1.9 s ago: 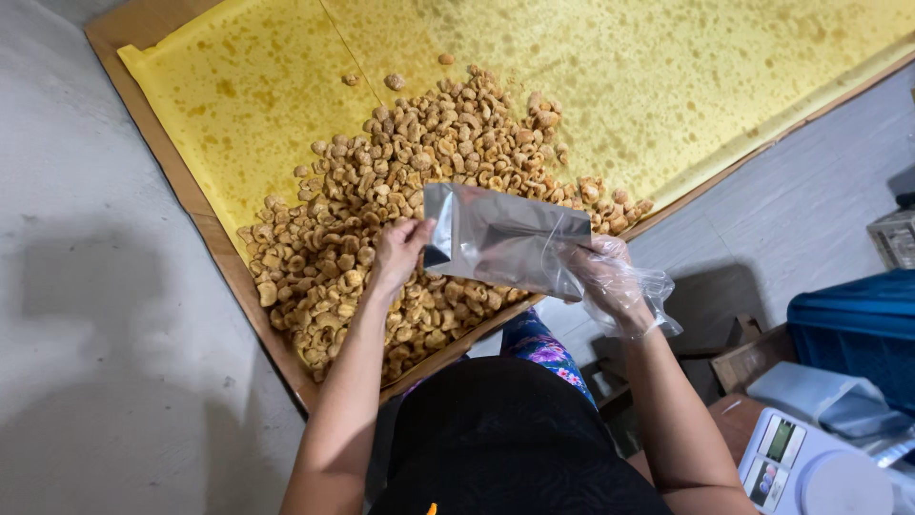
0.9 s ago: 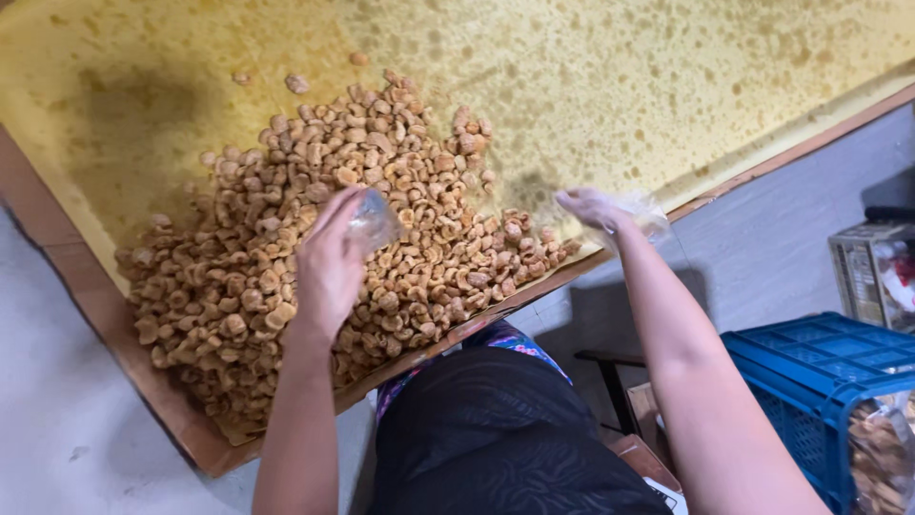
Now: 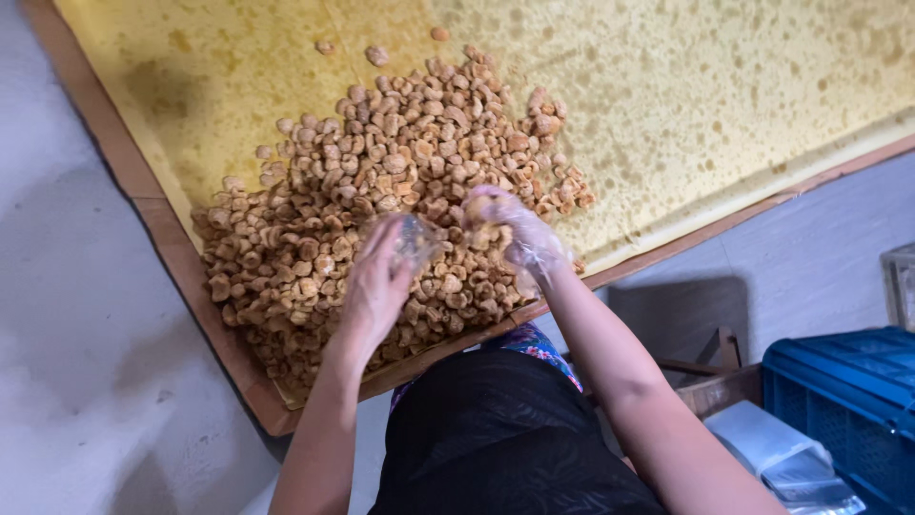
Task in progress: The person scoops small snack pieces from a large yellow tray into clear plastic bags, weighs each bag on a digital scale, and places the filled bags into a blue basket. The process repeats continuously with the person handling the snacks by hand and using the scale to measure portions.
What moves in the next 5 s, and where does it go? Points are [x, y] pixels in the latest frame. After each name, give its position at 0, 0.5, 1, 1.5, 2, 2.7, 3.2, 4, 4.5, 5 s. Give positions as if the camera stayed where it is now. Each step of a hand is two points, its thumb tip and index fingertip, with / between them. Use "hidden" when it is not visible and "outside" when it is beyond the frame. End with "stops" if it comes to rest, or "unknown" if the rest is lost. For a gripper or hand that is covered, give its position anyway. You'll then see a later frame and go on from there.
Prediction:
clear and silver zip pouch: [409, 240] [445, 233] [434, 243] [350, 271] [352, 271] [434, 237] [449, 228] [398, 279] [394, 275] [394, 267]
handful of golden snack pieces: [483, 212] [458, 216] hidden hidden hidden hidden hidden hidden hidden hidden
handful of golden snack pieces: hidden hidden hidden hidden [460, 248] [471, 213] [462, 202] hidden hidden hidden
left hand: [410, 263]/[403, 220] [461, 259]/[424, 208] [430, 276]/[418, 224] [338, 296]/[330, 243] [337, 301]/[332, 245] [441, 265]/[420, 212] [465, 260]/[426, 205] [388, 304]/[389, 244] [377, 305]/[372, 255] [385, 297]/[371, 238]
right hand: [476, 209]/[470, 189] [476, 195]/[488, 169] [510, 177]/[507, 158] [440, 268]/[444, 219] [446, 280]/[449, 244] [475, 221]/[472, 184] [469, 222]/[452, 184] [589, 186]/[610, 182] [473, 242]/[495, 208] [462, 239]/[463, 219]

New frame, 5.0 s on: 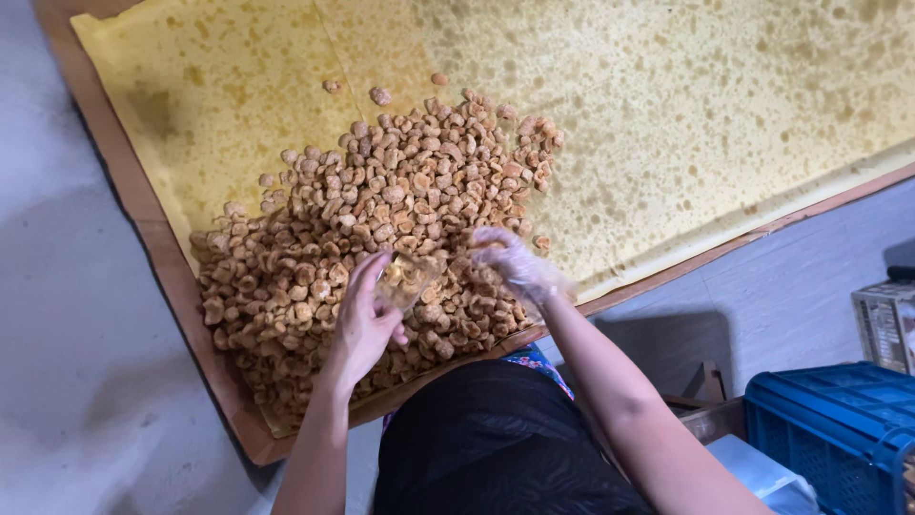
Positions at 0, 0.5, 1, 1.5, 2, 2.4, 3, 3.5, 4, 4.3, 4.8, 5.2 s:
clear and silver zip pouch: [406, 280] [444, 265] [430, 275] [415, 270] [396, 263] [404, 253] [446, 257] [431, 254] [432, 280] [440, 279] [408, 290] [393, 298]
left hand: [397, 310]/[385, 252] [456, 291]/[422, 238] [440, 272]/[429, 237] [405, 286]/[400, 235] [377, 291]/[376, 246] [383, 282]/[383, 237] [426, 283]/[427, 238] [411, 283]/[407, 244] [404, 322]/[407, 269] [426, 301]/[426, 253] [386, 302]/[388, 259] [378, 318]/[380, 271]
right hand: [469, 256]/[470, 238] [458, 277]/[452, 257] [452, 300]/[440, 291] [497, 227]/[488, 223] [510, 171]/[514, 164] [519, 193]/[517, 183] [625, 246]/[630, 229] [530, 126]/[541, 128] [480, 242]/[486, 237] [516, 228]/[503, 216] [515, 222]/[505, 216] [579, 248]/[585, 242]

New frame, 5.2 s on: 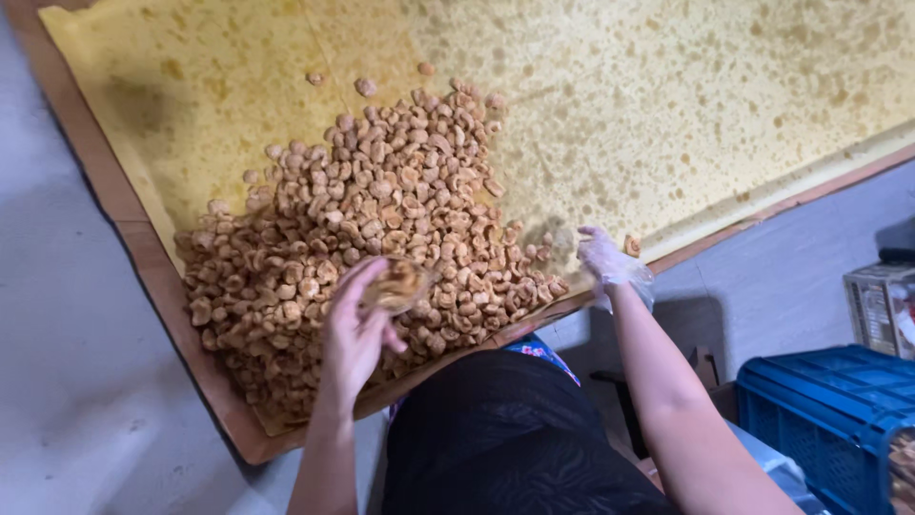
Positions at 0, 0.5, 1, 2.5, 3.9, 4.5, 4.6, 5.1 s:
clear and silver zip pouch: [397, 286] [375, 293] [428, 269] outside outside outside outside outside
left hand: [383, 308]/[383, 259] [351, 325]/[350, 274] [407, 296]/[415, 244] outside outside outside outside outside
right hand: [583, 233]/[589, 227] [489, 267]/[463, 238] [538, 281]/[529, 256] outside outside outside outside outside

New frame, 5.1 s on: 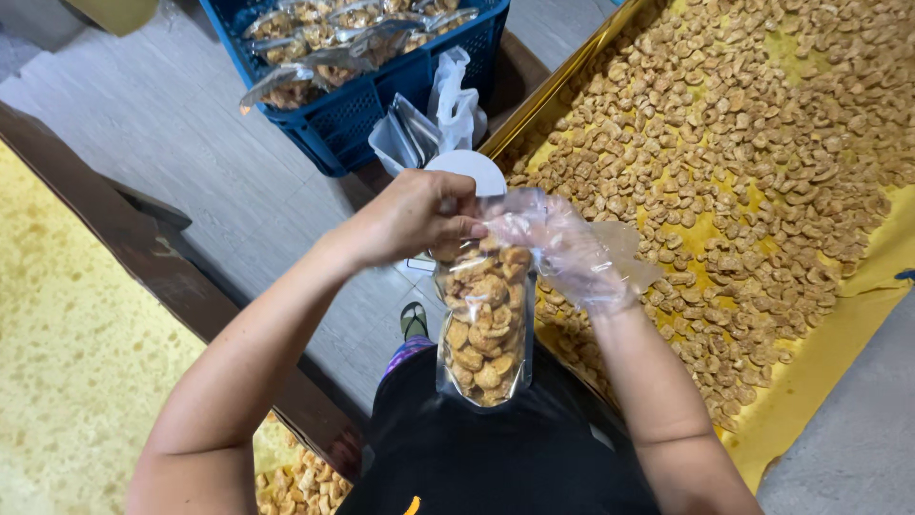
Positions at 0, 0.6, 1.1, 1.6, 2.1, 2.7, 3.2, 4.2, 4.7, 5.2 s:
clear and silver zip pouch: [485, 305] [476, 305] [480, 306] [467, 312] [456, 30] [445, 96] [445, 96] [445, 96] hidden hidden
clear and silver zip pouch: hidden hidden hidden hidden hidden hidden hidden [317, 426] outside outside
left hand: [485, 232]/[465, 219] [493, 214]/[481, 214] [444, 241]/[436, 231] [443, 250]/[457, 221] [423, 24]/outside [440, 96]/[432, 83] [413, 204]/[406, 210] [350, 433]/[347, 441] outside outside
right hand: [500, 226]/[493, 212] [507, 224]/[497, 216] [519, 226]/[515, 221] [495, 231]/[487, 236] [579, 262]/[571, 242] [599, 269]/[587, 261] [589, 265]/[580, 256] [326, 436]/[336, 435] outside outside

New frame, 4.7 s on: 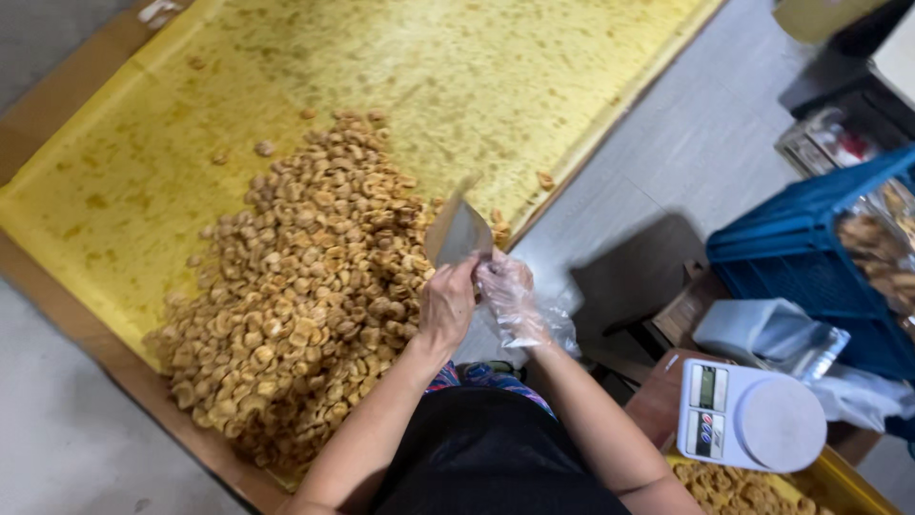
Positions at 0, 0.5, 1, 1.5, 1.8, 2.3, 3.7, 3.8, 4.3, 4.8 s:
clear and silver zip pouch: [459, 236] [354, 252] [286, 233] [271, 221] [276, 211] [292, 235] [289, 231] [295, 238] [283, 201] [191, 230]
left hand: [467, 269]/[474, 254] [367, 273]/[371, 255] [280, 276]/[243, 237] [193, 268]/[181, 252] [209, 267]/[201, 257] [234, 256]/[231, 259] [241, 248]/[238, 264] [238, 252]/[247, 259] [225, 250]/[234, 251] [193, 258]/[196, 230]
right hand: [480, 265]/[474, 258] [385, 265]/[383, 271] [306, 248]/[302, 230] [335, 142]/[316, 162] [346, 158]/[331, 162] [351, 215]/[331, 199] [340, 217]/[328, 211] [358, 203]/[333, 210] [312, 171]/[317, 172] [265, 144]/[273, 144]

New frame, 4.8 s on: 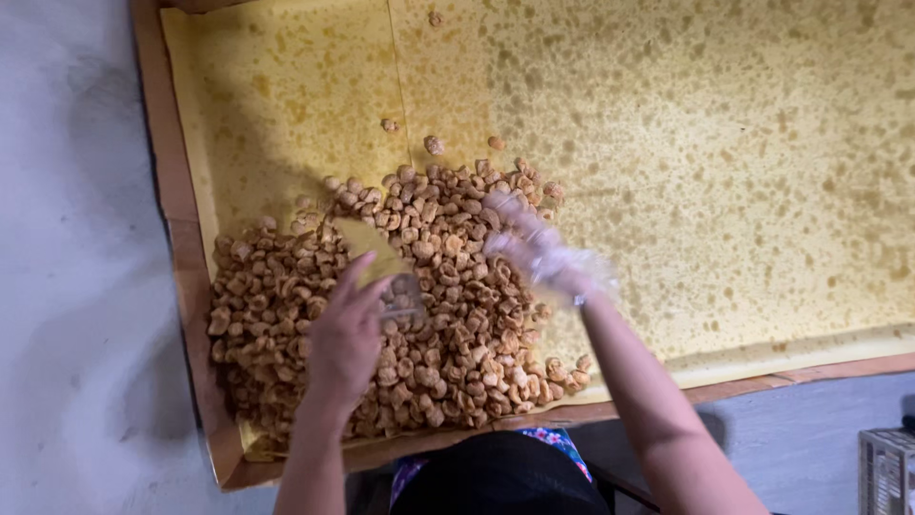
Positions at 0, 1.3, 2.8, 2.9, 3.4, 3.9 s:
clear and silver zip pouch: [380, 275] [395, 315] [412, 330] [395, 338] [346, 317] [319, 305]
left hand: [366, 307]/[386, 279] [400, 335]/[389, 287] [390, 380]/[375, 335] [366, 389]/[355, 354] [308, 378]/[284, 347] [304, 357]/[275, 315]
right hand: [506, 226]/[503, 208] [463, 266]/[459, 240] [481, 97]/[480, 86] [458, 63]/[469, 41] [372, 130]/[387, 103] [415, 296]/[409, 256]

